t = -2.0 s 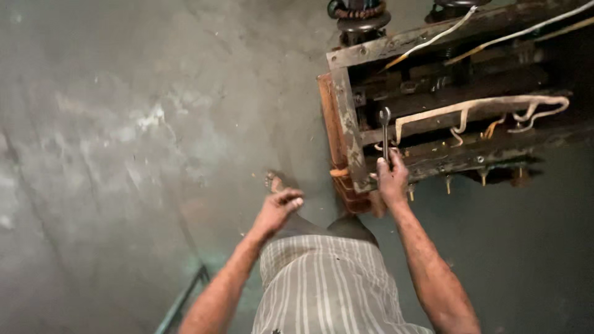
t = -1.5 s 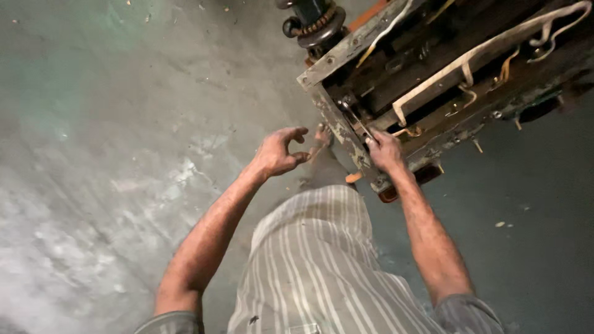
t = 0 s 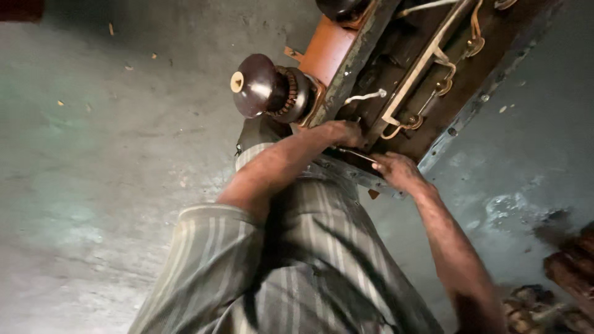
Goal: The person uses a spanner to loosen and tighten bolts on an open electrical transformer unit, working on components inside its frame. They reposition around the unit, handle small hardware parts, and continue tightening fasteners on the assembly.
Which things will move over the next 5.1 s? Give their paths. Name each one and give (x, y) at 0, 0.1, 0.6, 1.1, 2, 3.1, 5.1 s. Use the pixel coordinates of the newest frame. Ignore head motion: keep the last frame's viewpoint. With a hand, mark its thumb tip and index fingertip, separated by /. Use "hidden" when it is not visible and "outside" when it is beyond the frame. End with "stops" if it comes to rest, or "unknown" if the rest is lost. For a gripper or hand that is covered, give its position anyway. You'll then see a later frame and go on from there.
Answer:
large steel double open-ended spanner: (364, 157) (361, 155) (362, 155) (363, 155) (368, 157) (350, 154) (357, 150)
left hand: (350, 145)/(355, 142) (346, 144)/(351, 141) (348, 145)/(351, 143) (352, 145)/(353, 143) (361, 147)/(359, 146) (346, 143)/(341, 143) (354, 135)/(351, 131)
right hand: (377, 166)/(376, 155) (371, 163)/(369, 153) (353, 163)/(357, 169) (370, 163)/(368, 157) (381, 166)/(380, 157) (361, 164)/(354, 154) (368, 155)/(370, 159)

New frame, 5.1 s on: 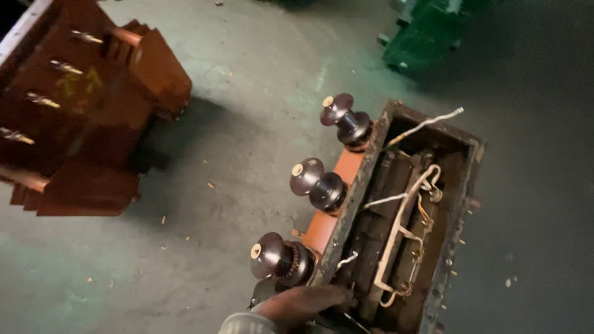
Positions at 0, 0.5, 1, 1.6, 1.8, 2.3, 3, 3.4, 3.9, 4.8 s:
large steel double open-ended spanner: (358, 324) hidden hidden hidden hidden hidden (270, 6) outside outside outside
left hand: (353, 308)/(351, 305) (358, 311)/(359, 304) (346, 313)/(349, 299) (249, 245)/(254, 237) (195, 202)/(203, 197) (197, 114)/(203, 114) outside outside outside outside

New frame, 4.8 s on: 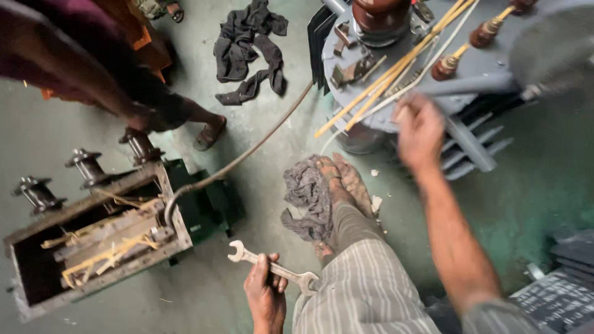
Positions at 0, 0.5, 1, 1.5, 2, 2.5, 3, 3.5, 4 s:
large steel double open-ended spanner: (274, 268) (244, 184) (248, 174) (268, 148) (270, 144) (276, 164) (313, 190) outside outside
smaller bright silver open-ended spanner: hidden hidden (398, 29) (402, 38) (413, 38) (407, 25) (386, 168) outside outside
left hand: (259, 258)/(275, 259) (228, 174)/(244, 177) (236, 159)/(249, 166) (257, 135)/(270, 144) (262, 129)/(273, 140) (269, 147)/(279, 159) (312, 176)/(318, 188) outside outside
right hand: (403, 109)/(401, 106) (416, 34)/(413, 30) (406, 30)/(417, 21) (403, 42)/(403, 39) (405, 42)/(409, 45) (410, 29)/(409, 28) (373, 167)/(377, 163) outside outside

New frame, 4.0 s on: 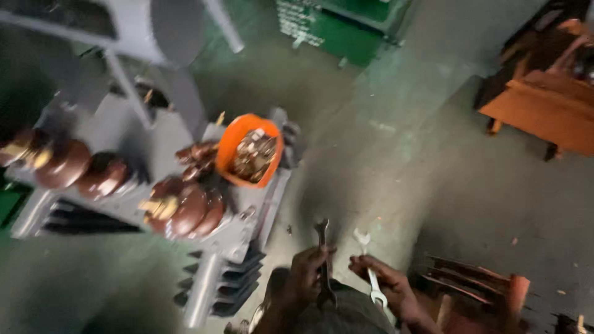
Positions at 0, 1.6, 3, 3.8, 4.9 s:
smaller bright silver open-ended spanner: (370, 269) (530, 58) outside outside outside
left hand: (322, 249)/(335, 255) outside outside outside outside
right hand: (377, 281)/(365, 258) (515, 54)/(530, 61) outside outside outside

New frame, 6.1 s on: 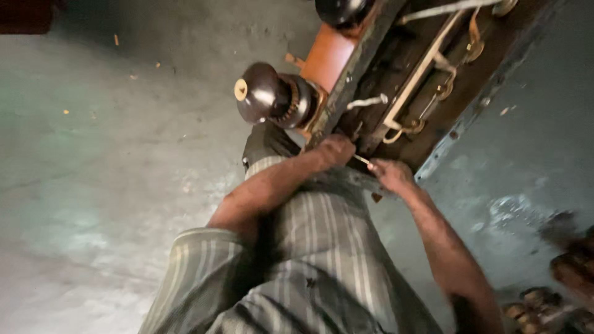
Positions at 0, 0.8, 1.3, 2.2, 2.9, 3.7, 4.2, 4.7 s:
smaller bright silver open-ended spanner: (364, 161) (356, 159) (351, 158) (361, 170) (347, 160) (350, 161) (354, 163) (343, 160)
left hand: (346, 153)/(342, 151) (337, 156)/(334, 154) (339, 155)/(336, 153) (350, 152)/(346, 154) (329, 154)/(324, 153) (339, 156)/(338, 154) (344, 151)/(341, 150) (327, 159)/(326, 154)
right hand: (368, 165)/(370, 161) (355, 170)/(356, 172) (349, 159)/(348, 157) (363, 168)/(374, 177) (348, 159)/(352, 161) (351, 159)/(360, 168) (355, 165)/(365, 175) (348, 163)/(358, 173)

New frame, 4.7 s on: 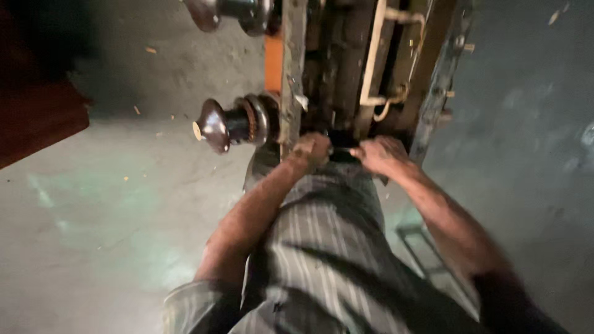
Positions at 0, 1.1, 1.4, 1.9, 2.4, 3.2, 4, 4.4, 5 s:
smaller bright silver open-ended spanner: (345, 149) (336, 148) hidden hidden hidden (351, 137) (392, 167) (368, 134) (342, 122)
left hand: (329, 154)/(327, 149) (324, 152)/(320, 150) (332, 154)/(332, 151) (353, 145)/(351, 142) (358, 129)/(356, 124) (316, 120)/(312, 117) (326, 96)/(330, 100) (322, 100)/(328, 102) (321, 106)/(326, 109)
right hand: (351, 151)/(367, 157) (328, 148)/(334, 141) (335, 146)/(343, 139) (355, 143)/(367, 142) (354, 138)/(374, 140) (364, 142)/(360, 135) (388, 170)/(374, 160) (376, 138)/(373, 132) (355, 122)/(351, 119)

